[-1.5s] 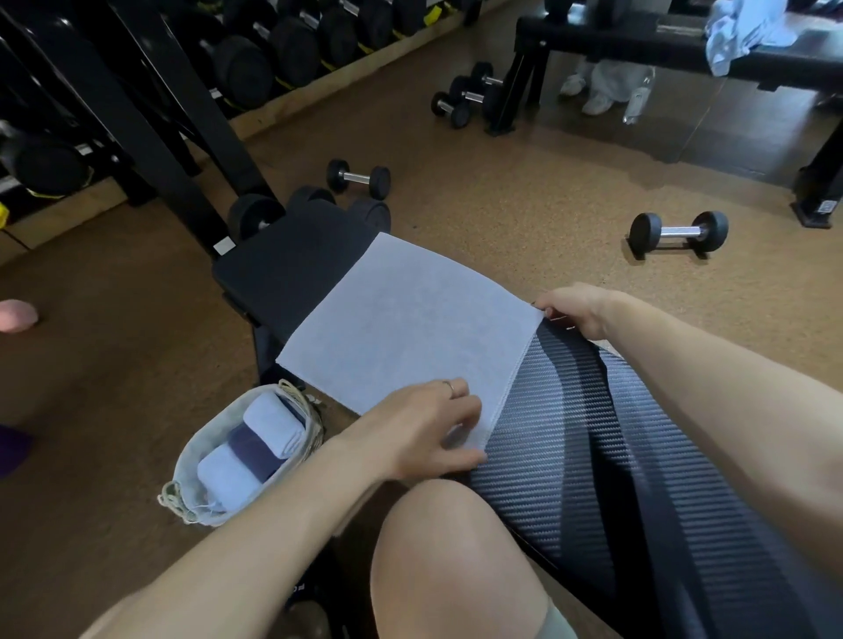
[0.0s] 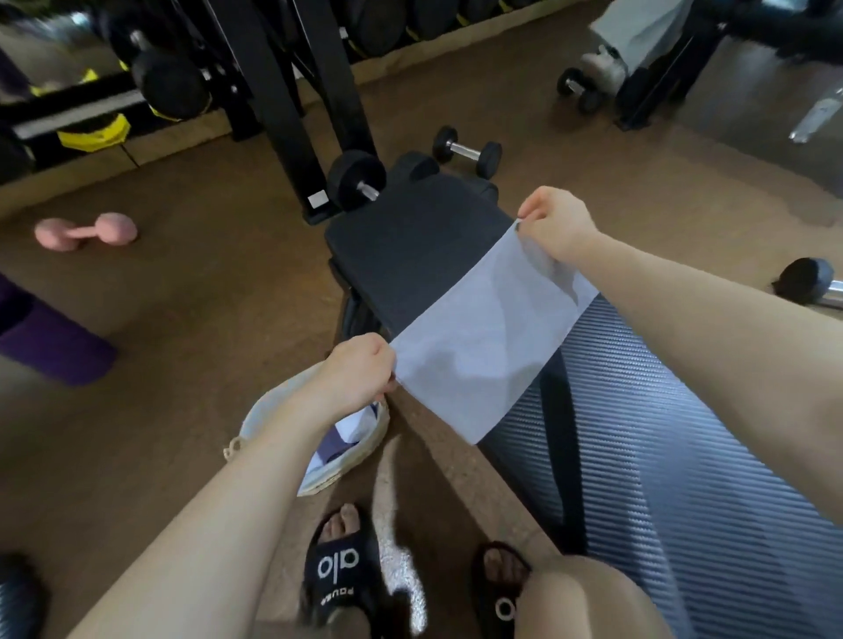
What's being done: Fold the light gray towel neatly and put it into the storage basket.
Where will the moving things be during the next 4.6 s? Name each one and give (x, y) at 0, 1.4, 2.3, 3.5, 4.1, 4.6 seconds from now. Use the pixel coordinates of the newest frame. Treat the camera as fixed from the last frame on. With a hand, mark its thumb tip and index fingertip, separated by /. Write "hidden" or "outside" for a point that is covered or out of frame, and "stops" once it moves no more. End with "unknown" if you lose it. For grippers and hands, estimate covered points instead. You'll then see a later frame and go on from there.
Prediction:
left hand: (383, 349)/(385, 370) (398, 362)/(418, 362) (389, 361)/(403, 357) (379, 348)/(393, 350) (386, 339)/(393, 348) (386, 345)/(383, 336)
right hand: (529, 224)/(521, 218) (557, 235)/(550, 239) (534, 226)/(530, 229) (524, 225)/(533, 230) (527, 231)/(533, 225) (527, 235)/(532, 221)

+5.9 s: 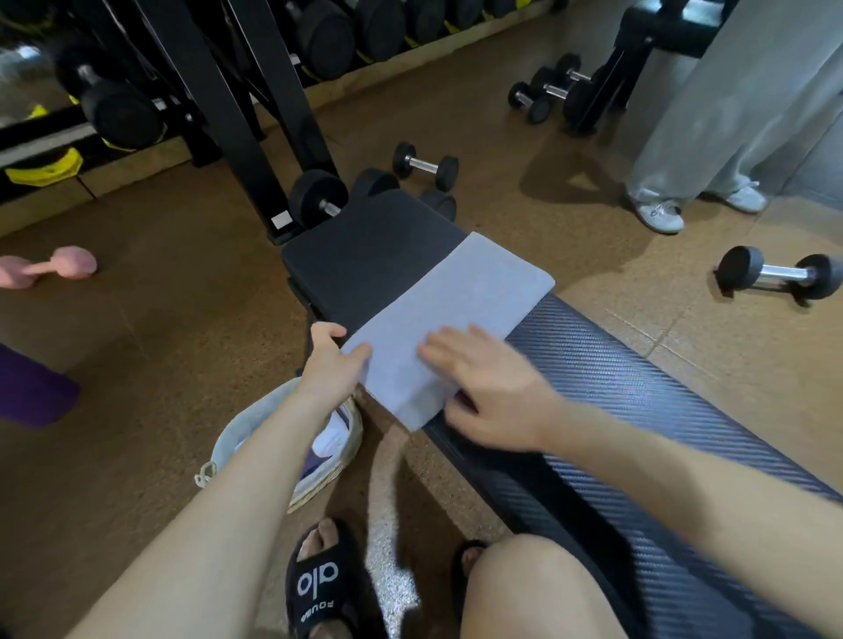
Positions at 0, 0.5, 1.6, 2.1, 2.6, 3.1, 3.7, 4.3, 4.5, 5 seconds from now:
light gray towel: (445, 323) (459, 331) (490, 365) (484, 354) (483, 353) (481, 348) (480, 331) (474, 325) (474, 325) (473, 318)
left hand: (368, 344)/(345, 330) (382, 382)/(390, 375) (472, 451)/(457, 453) (443, 384)/(439, 411) (440, 397)/(437, 398) (446, 412)/(470, 408) (468, 393)/(466, 377) (435, 337)/(434, 335) (435, 339)/(427, 338) (446, 355)/(445, 350)
right hand: (453, 399)/(430, 348) (475, 411)/(457, 402) (576, 409)/(562, 412) (561, 367)/(560, 376) (553, 372)/(560, 363) (554, 399)/(549, 381) (555, 354)/(551, 355) (528, 310)/(540, 319) (529, 311)/(543, 317) (519, 324)/(532, 327)

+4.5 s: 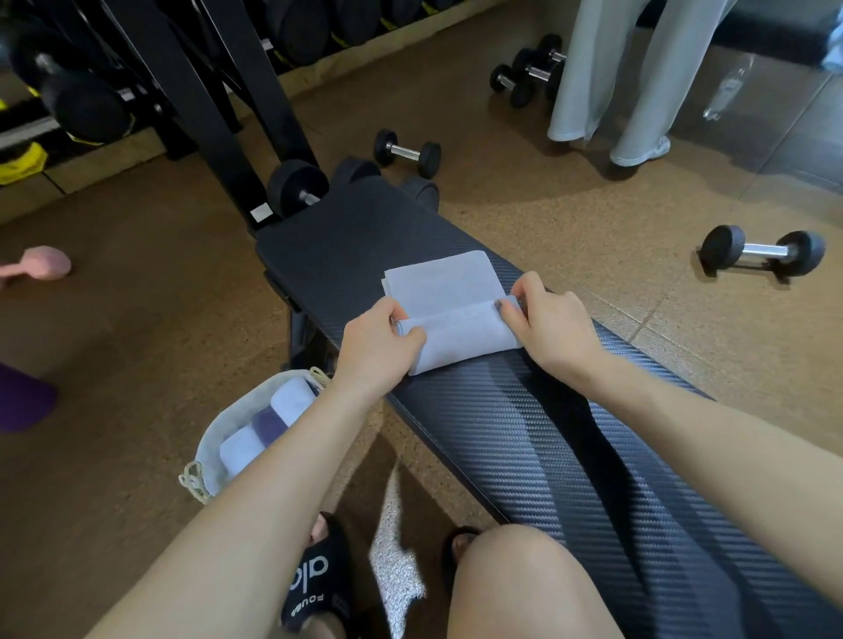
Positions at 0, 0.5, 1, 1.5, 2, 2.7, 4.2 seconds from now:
light gray towel: (452, 312) (450, 306) (452, 304) (443, 309) (439, 336) (261, 389) (247, 431)
left hand: (413, 328)/(405, 328) (424, 344)/(423, 339) (409, 343)/(412, 323) (387, 307)/(385, 312) (382, 322)/(363, 358) (241, 342)/(240, 339) (271, 472)/(253, 421)
right hand: (507, 297)/(522, 302) (496, 310)/(510, 312) (505, 317)/(500, 298) (486, 272)/(491, 280) (481, 319)/(486, 323) (288, 417)/(285, 382) (253, 455)/(257, 429)

